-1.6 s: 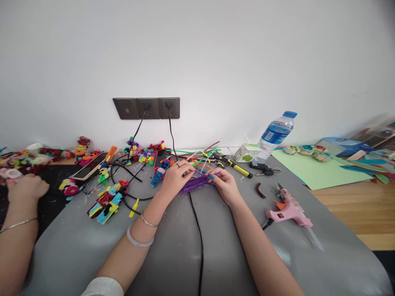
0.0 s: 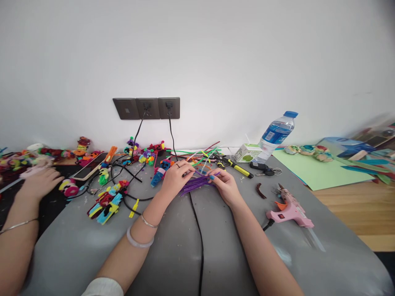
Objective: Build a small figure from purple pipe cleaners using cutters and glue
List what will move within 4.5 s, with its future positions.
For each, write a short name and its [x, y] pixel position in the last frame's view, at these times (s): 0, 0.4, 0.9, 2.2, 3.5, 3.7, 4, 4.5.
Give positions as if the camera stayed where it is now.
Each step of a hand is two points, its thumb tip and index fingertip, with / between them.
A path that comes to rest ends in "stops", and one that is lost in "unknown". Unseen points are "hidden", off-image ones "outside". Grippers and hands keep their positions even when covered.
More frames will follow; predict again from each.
right hand: [210, 175]/[210, 178] [211, 175]/[211, 176] [214, 174]/[214, 174] [206, 179]/[205, 181] [205, 184]/[205, 186] [205, 183]/[204, 184] [215, 172]/[213, 171] [218, 171]/[217, 170]

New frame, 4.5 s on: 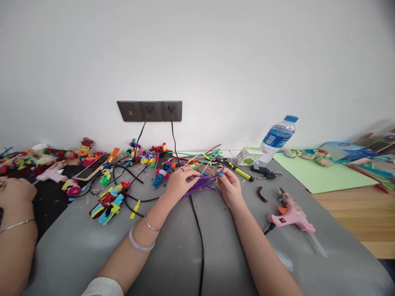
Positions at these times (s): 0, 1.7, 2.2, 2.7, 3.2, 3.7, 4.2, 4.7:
single purple pipe cleaner: [210, 177] [209, 164] [204, 158] [207, 158] [209, 158] [210, 158] [212, 158] [213, 159]
yellow and black cutting pliers: [238, 170] hidden [221, 191] [219, 191] [221, 194] [223, 197] stops
left hand: [198, 177]/[202, 177] [195, 174]/[198, 173] [196, 170]/[196, 168] [197, 172]/[197, 169] [197, 171]/[197, 169] [197, 172]/[197, 171] stops

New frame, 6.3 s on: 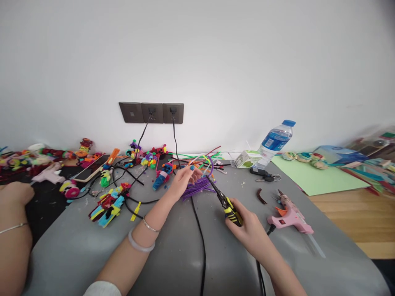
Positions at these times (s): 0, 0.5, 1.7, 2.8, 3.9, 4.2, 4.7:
single purple pipe cleaner: [212, 162] [213, 164] [211, 165] [216, 168] [217, 170] [207, 163] [211, 167]
yellow and black cutting pliers: [227, 206] [225, 207] [224, 206] [223, 209] [224, 209] [227, 210] [232, 184]
left hand: [196, 167]/[201, 176] [197, 168]/[202, 177] [201, 178]/[200, 188] [203, 179]/[203, 183] [202, 178]/[201, 183] [196, 172]/[197, 176] [201, 176]/[204, 178]
right hand: [229, 219]/[222, 208] [226, 219]/[221, 210] [223, 216]/[220, 208] [221, 218]/[219, 208] [222, 218]/[218, 207] [223, 217]/[222, 204] [227, 188]/[238, 186]

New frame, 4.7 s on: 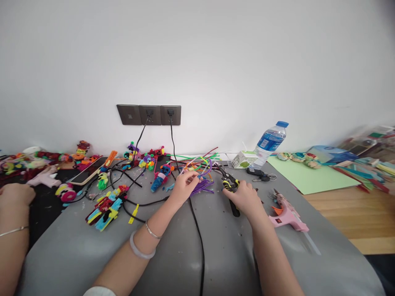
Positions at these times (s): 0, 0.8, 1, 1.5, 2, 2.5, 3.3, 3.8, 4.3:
single purple pipe cleaner: [209, 168] [205, 166] [203, 169] [201, 177] [200, 181] [199, 178] [200, 179] [200, 176] [203, 174]
yellow and black cutting pliers: [230, 184] [242, 190] stops
left hand: [199, 177]/[201, 179] [196, 174]/[198, 182] [195, 173]/[196, 180] [201, 182]/[199, 185] [202, 181]/[200, 183] [199, 176]/[197, 178] [200, 176]/[198, 176] [197, 172]/[194, 173] [199, 179]/[199, 179]
right hand: [225, 189]/[235, 186] [205, 167]/[203, 168] [205, 171]/[202, 175] [202, 175]/[201, 176] [204, 173]/[205, 176] [202, 177]/[204, 180] [202, 177]/[202, 180] [202, 180]/[201, 176] [205, 173]/[203, 173]

